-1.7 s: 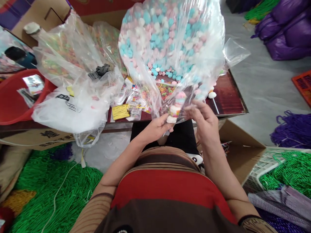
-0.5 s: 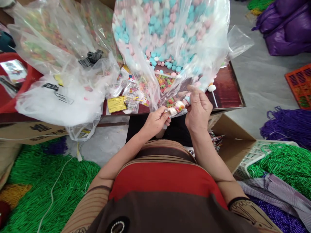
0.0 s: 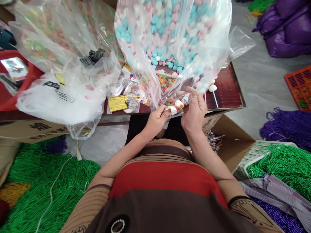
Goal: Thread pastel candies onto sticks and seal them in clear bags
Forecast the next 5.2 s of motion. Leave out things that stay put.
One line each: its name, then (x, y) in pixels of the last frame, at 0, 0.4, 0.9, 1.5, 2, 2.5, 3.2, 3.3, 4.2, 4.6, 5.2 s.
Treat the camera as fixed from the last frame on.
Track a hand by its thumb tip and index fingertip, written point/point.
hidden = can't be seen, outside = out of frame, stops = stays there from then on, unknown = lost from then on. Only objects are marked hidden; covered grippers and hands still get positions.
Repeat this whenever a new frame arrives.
candy skewer in printed clear wrapper: (178, 105) (174, 106) (175, 109) (174, 109) (170, 110) (173, 108) (172, 107) (172, 107) (161, 90) (159, 104) (160, 110)
left hand: (172, 108)/(168, 115) (165, 114)/(163, 116) (177, 119)/(173, 117) (178, 120)/(173, 120) (175, 117)/(170, 120) (175, 116)/(171, 115) (173, 115)/(170, 112) (172, 115)/(169, 112) (161, 89)/(170, 88) (149, 82)/(158, 80) (146, 82)/(156, 86)
right hand: (196, 92)/(185, 87) (187, 92)/(182, 84) (185, 100)/(187, 88) (180, 102)/(182, 96) (174, 103)/(175, 100) (187, 94)/(181, 97) (188, 86)/(177, 93) (187, 89)/(176, 88) (169, 111)/(164, 109) (171, 115)/(165, 113) (168, 119)/(164, 110)

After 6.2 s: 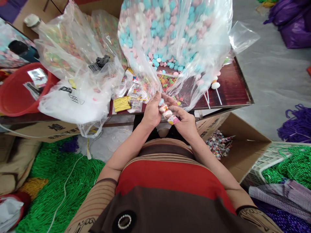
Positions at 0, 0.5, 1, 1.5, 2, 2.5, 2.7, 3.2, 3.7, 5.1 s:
candy skewer in printed clear wrapper: (167, 113) (163, 109) (168, 98) (170, 93) (169, 92) (167, 92) (168, 93) (184, 106) (166, 93) (118, 90)
left hand: (158, 85)/(166, 97) (151, 79)/(159, 84) (174, 95)/(177, 98) (176, 99)/(175, 106) (175, 103)/(181, 108) (177, 97)/(177, 101) (176, 98)/(177, 105) (184, 119)/(181, 129) (166, 105)/(163, 112) (124, 93)/(127, 99)
right hand: (166, 117)/(166, 108) (169, 125)/(166, 128) (172, 114)/(170, 123) (170, 118)/(169, 125) (170, 116)/(167, 122) (169, 118)/(164, 121) (169, 117)/(168, 125) (182, 105)/(175, 99) (160, 94)/(165, 94) (152, 102)/(153, 104)

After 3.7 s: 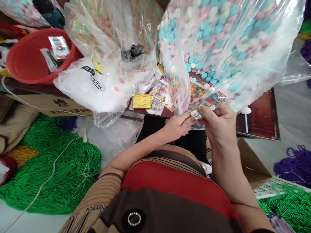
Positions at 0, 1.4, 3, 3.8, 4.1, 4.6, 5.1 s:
candy skewer in printed clear wrapper: (205, 107) (145, 86) (188, 95) (199, 105) (193, 99) (202, 102) (186, 128)
gold twist tie: hidden (168, 103) (177, 104) (190, 113) (187, 111) (196, 114) (193, 114)
left hand: (200, 119)/(192, 124) (150, 90)/(152, 98) (187, 104)/(178, 112) (194, 109)/(188, 122) (189, 105)/(183, 117) (194, 100)/(204, 108) (183, 89)/(192, 122)
right hand: (201, 108)/(202, 107) (177, 109)/(177, 111) (185, 110)/(182, 112) (193, 111)/(191, 118) (189, 110)/(187, 115) (197, 111)/(193, 114) (196, 112)/(193, 115)

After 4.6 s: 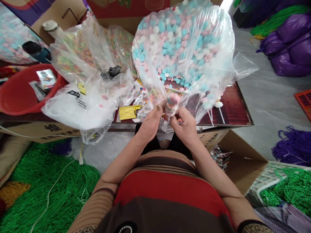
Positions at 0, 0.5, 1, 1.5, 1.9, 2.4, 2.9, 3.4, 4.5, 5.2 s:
candy skewer in printed clear wrapper: (171, 106) (164, 130) (182, 129) (227, 154) hidden hidden hidden hidden hidden hidden
printed clear candy wrapper: hidden hidden hidden hidden hidden (144, 95) (144, 97) (178, 117) (182, 120) (179, 113)
gold twist tie: (170, 116) (168, 117) (180, 124) hidden hidden hidden hidden hidden hidden hidden
left hand: (158, 106)/(172, 110) (149, 99)/(168, 124) (180, 137)/(186, 140) (171, 125)/(179, 125) (159, 117)/(164, 115) (147, 101)/(145, 100) (143, 96)/(145, 98) (170, 121)/(174, 122) (180, 124)/(175, 125) (172, 113)/(169, 117)
right hand: (172, 113)/(170, 116) (170, 115)/(169, 118) (182, 123)/(185, 126) (232, 153)/(236, 156) (199, 128)/(194, 127) (178, 130)/(173, 131) (179, 130)/(176, 131) (180, 112)/(178, 104) (187, 117)/(188, 127) (222, 110)/(219, 111)

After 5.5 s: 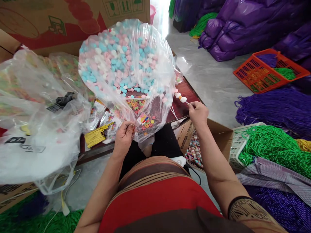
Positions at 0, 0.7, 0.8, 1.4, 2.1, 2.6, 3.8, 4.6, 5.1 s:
pink and white candy skewer: (182, 98) (180, 117) (177, 120) (170, 126) (167, 128) (164, 125) (143, 134) (138, 130) (136, 132)
printed clear candy wrapper: (141, 120) (146, 126) (144, 127) (148, 132) (146, 131) (132, 120) (115, 126) (109, 118) (113, 122)
left hand: (133, 125)/(134, 127) (133, 128)/(136, 129) (134, 129)/(136, 129) (137, 132)/(141, 133) (136, 129)/(141, 129) (100, 128)/(138, 121) (126, 121)/(132, 124) (111, 143)/(126, 110) (99, 108)/(116, 109)
right hand: (189, 105)/(188, 106) (187, 120)/(189, 121) (186, 122)/(188, 123) (187, 122)/(187, 125) (183, 125)/(183, 128) (174, 130)/(173, 130) (157, 139)/(156, 143) (153, 141)/(150, 143) (157, 139)/(157, 149)

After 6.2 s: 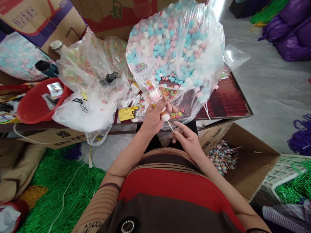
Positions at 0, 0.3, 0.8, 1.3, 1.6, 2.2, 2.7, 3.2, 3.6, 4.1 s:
pink and white candy skewer: (162, 110) (165, 106) (163, 110) (159, 103) (160, 106) (160, 109) (158, 110) (170, 106) (164, 107) (165, 109)
printed clear candy wrapper: (149, 87) (150, 85) (146, 98) (144, 85) (142, 87) (143, 95) (143, 90) (164, 91) (154, 91) (153, 92)
left hand: (169, 96)/(169, 104) (173, 110)/(171, 99) (153, 88)/(157, 97) (165, 96)/(166, 101) (136, 83)/(144, 74) (139, 80)/(146, 88) (157, 94)/(159, 91) (151, 99)/(163, 85) (172, 94)/(168, 105) (165, 89)/(166, 98)
right hand: (172, 131)/(169, 126) (175, 127)/(173, 127) (180, 125)/(179, 127) (175, 122)/(172, 128) (175, 125)/(173, 126) (181, 123)/(177, 128) (172, 125)/(171, 128) (177, 123)/(175, 129) (172, 123)/(170, 124) (174, 119)/(170, 126)

